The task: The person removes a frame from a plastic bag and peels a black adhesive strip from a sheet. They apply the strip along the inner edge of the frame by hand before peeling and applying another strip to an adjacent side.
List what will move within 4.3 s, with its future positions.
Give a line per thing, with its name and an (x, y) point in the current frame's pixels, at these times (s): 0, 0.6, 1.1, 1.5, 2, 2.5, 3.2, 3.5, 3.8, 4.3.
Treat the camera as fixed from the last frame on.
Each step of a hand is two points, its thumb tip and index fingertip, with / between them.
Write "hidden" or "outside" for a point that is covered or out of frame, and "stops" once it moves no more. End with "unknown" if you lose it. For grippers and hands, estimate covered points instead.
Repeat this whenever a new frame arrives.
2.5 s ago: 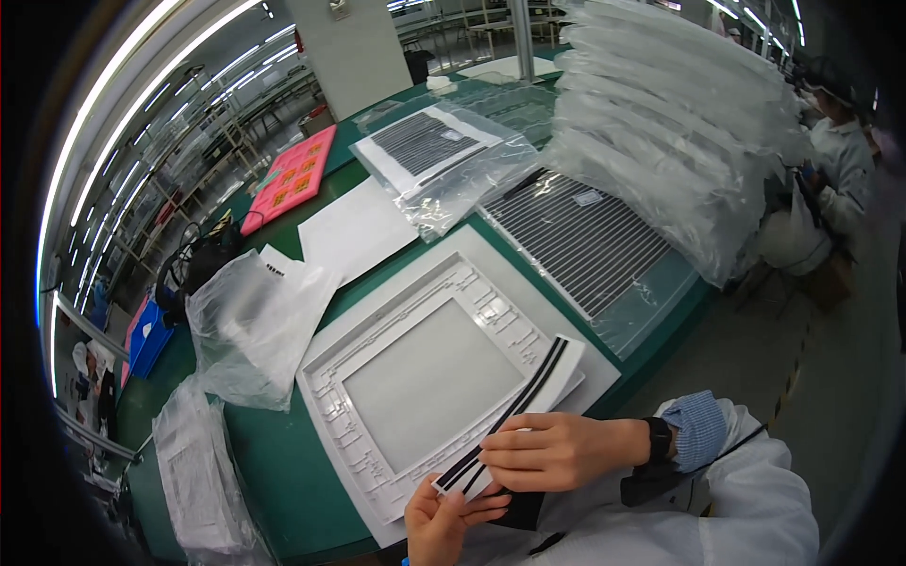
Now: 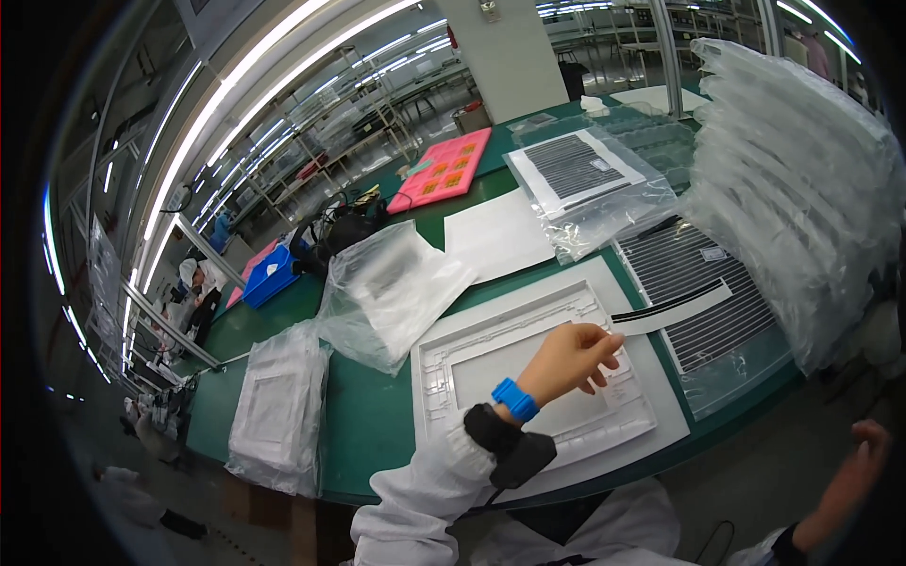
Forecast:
white plastic frame: (527, 379) (527, 379) (527, 379) (527, 379) (527, 379) (527, 379) (527, 379) (531, 389) (551, 393) (547, 400)
black adhesive strip: hidden (562, 525) (555, 525) (560, 521) (548, 528) outside (564, 523) (588, 468) (600, 457) (566, 471)
left hand: (624, 341)/(616, 353) (547, 540)/(553, 530) (540, 541)/(541, 524) (535, 545)/(541, 530) (537, 537)/(542, 520) outside (481, 526)/(486, 510) (462, 505)/(457, 489) (506, 519)/(502, 511) (504, 500)/(497, 495)
right hand: (859, 450)/(863, 429) (569, 527)/(566, 522) (560, 544)/(541, 535) (567, 536)/(561, 529) outside/(553, 560) (517, 564)/(509, 555) (522, 517)/(531, 506) (555, 470)/(565, 461) (566, 458)/(575, 453) (536, 477)/(545, 470)

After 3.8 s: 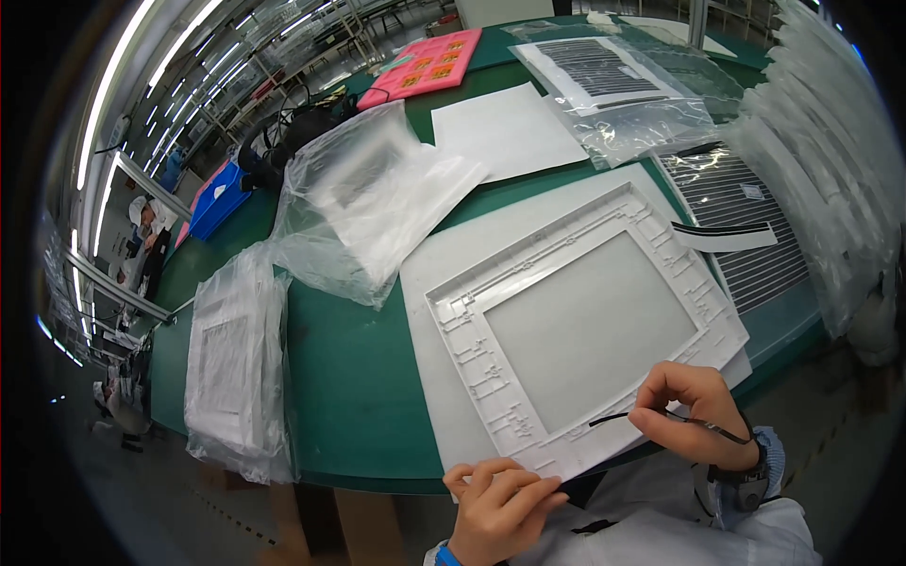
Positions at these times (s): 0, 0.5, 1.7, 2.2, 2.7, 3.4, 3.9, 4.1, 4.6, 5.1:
black adhesive strip: (675, 416) (630, 435) stops
left hand: (548, 495)/(544, 488) (543, 472)/(534, 467) (550, 478)/(541, 470) (547, 479)/(540, 472) (550, 476)/(544, 468) stops
right hand: (634, 419)/(642, 411) (588, 442)/(599, 433) stops

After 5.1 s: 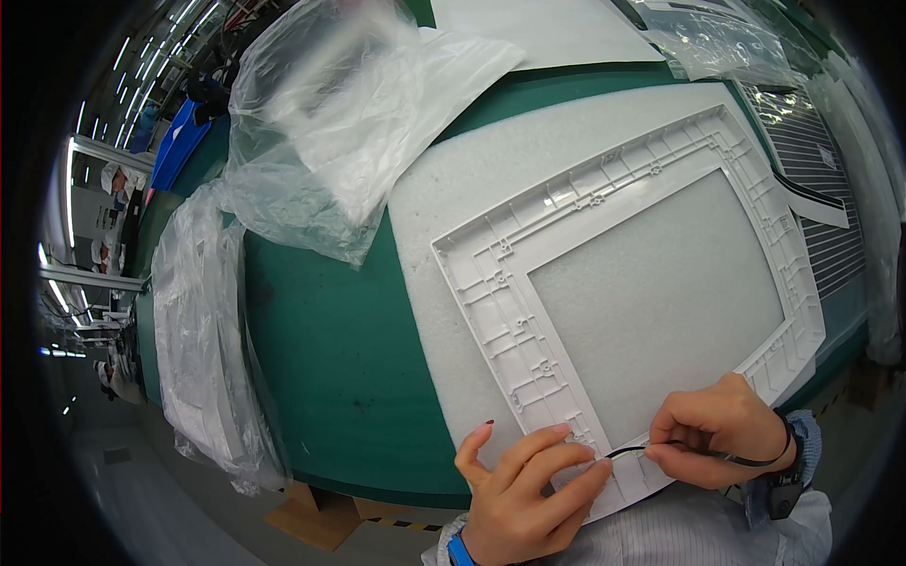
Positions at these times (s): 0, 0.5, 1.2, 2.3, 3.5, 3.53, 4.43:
black adhesive strip: (702, 450) (702, 455) (696, 464) (681, 459) (706, 404) stops
left hand: (591, 479)/(596, 470) (594, 478)/(599, 464) (597, 478)/(610, 458) (577, 500)/(580, 470) (613, 440)/(626, 434) (612, 441)/(625, 435) (615, 447)/(620, 442)
right hand: (652, 459)/(665, 449) (650, 460)/(665, 449) (649, 450)/(667, 441) (651, 444)/(670, 437) (712, 410)/(734, 399) (712, 405)/(733, 395) (708, 402)/(728, 398)

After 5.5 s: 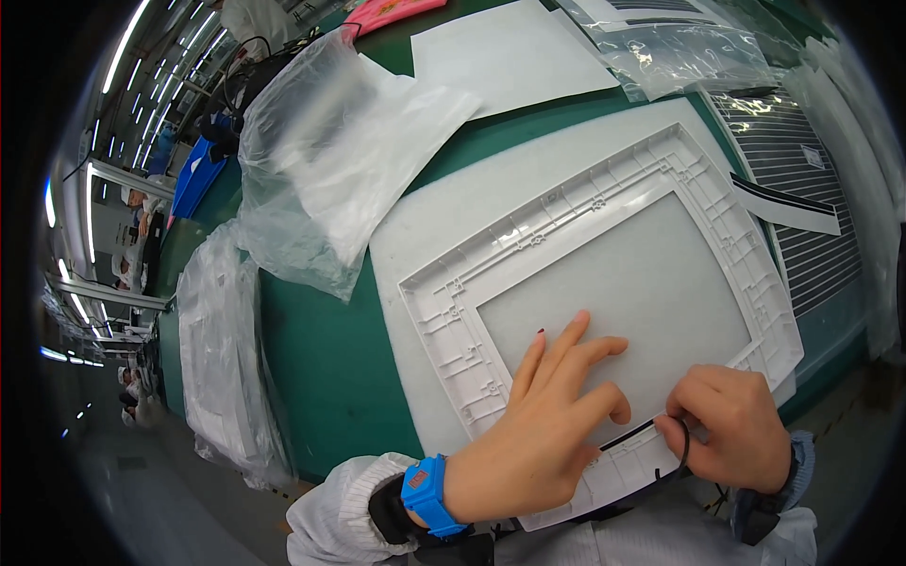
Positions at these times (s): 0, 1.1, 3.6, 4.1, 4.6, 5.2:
black adhesive strip: (647, 424) (661, 421) (666, 413) (687, 399) (713, 381) (713, 379)
left hand: (583, 451)/(619, 423) (631, 423)/(653, 397) (630, 432)/(648, 407) (627, 464)/(674, 414) (658, 456)/(699, 397) unknown
right hand: (665, 422)/(683, 416) (661, 437)/(686, 424) (711, 388)/(727, 377) (710, 385)/(726, 376) (732, 390)/(748, 359) (737, 368)/(753, 360)

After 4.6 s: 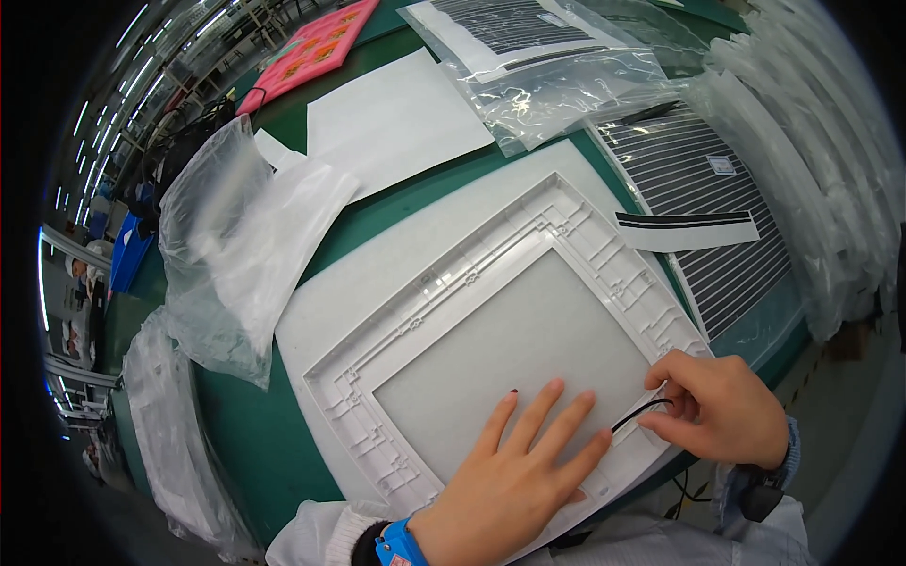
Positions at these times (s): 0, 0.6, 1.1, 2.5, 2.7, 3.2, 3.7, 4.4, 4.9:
white plastic frame: (515, 385) (515, 382) (516, 379) (515, 380) (515, 380) (511, 382) (508, 385) (456, 417) (458, 415)
black adhesive strip: (621, 423) (621, 421) (624, 422) (647, 396) (647, 396) (651, 394) (569, 467) (485, 508) (487, 508)
right hand: (646, 425)/(660, 393) (650, 402)/(666, 392) (650, 399)/(666, 390) (664, 387)/(676, 380) (663, 385)/(675, 378) (669, 386)/(684, 374) (682, 378)/(699, 366) (635, 447)/(653, 434) (633, 448)/(652, 436)

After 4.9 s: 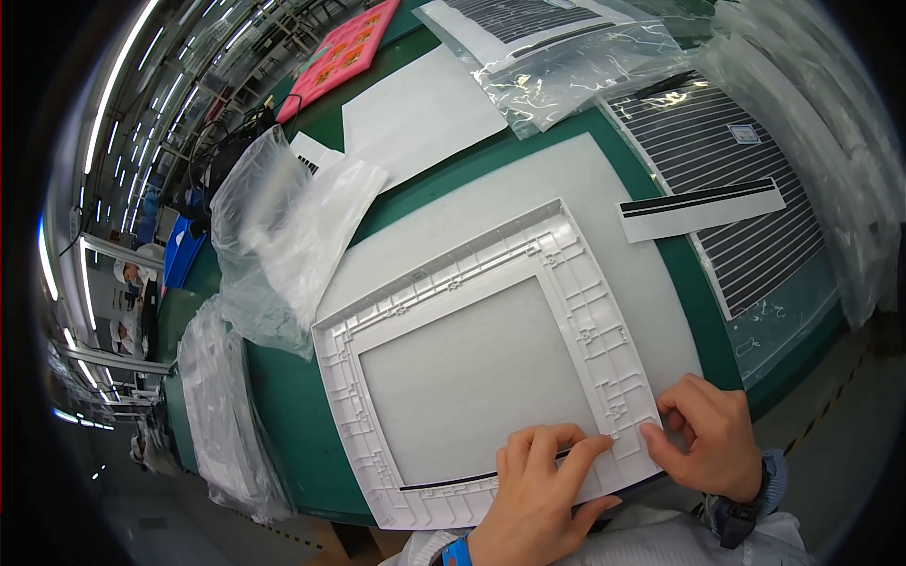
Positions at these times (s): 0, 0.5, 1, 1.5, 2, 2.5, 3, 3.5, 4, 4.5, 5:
white plastic frame: (476, 383) (479, 385) (473, 393) (488, 388) (491, 385) (500, 378) (498, 378) (475, 394) (486, 391) (499, 378) (491, 408)
black adhesive strip: (494, 475) (508, 469) (499, 470) (482, 471) (453, 475) (426, 480) (438, 474) (526, 447) (526, 447) (526, 447) (494, 474)
left hand: (602, 505)/(610, 447) (539, 519)/(543, 511) (550, 519)/(555, 509) (556, 506)/(567, 498) (561, 509)/(568, 496) (572, 505)/(581, 494) (571, 512)/(582, 499) (559, 514)/(560, 502) (556, 500)/(572, 492) (419, 518)/(429, 513) (484, 530)/(492, 481)
right hand: (647, 430)/(667, 418) (662, 421)/(666, 416) (619, 442)/(624, 436) (552, 463)/(555, 454) (463, 475)/(474, 467) (417, 484)/(424, 481) (434, 470)/(444, 459) (595, 416)/(596, 403) (666, 246)/(669, 227) (662, 337)/(685, 333) (663, 492)/(661, 452)

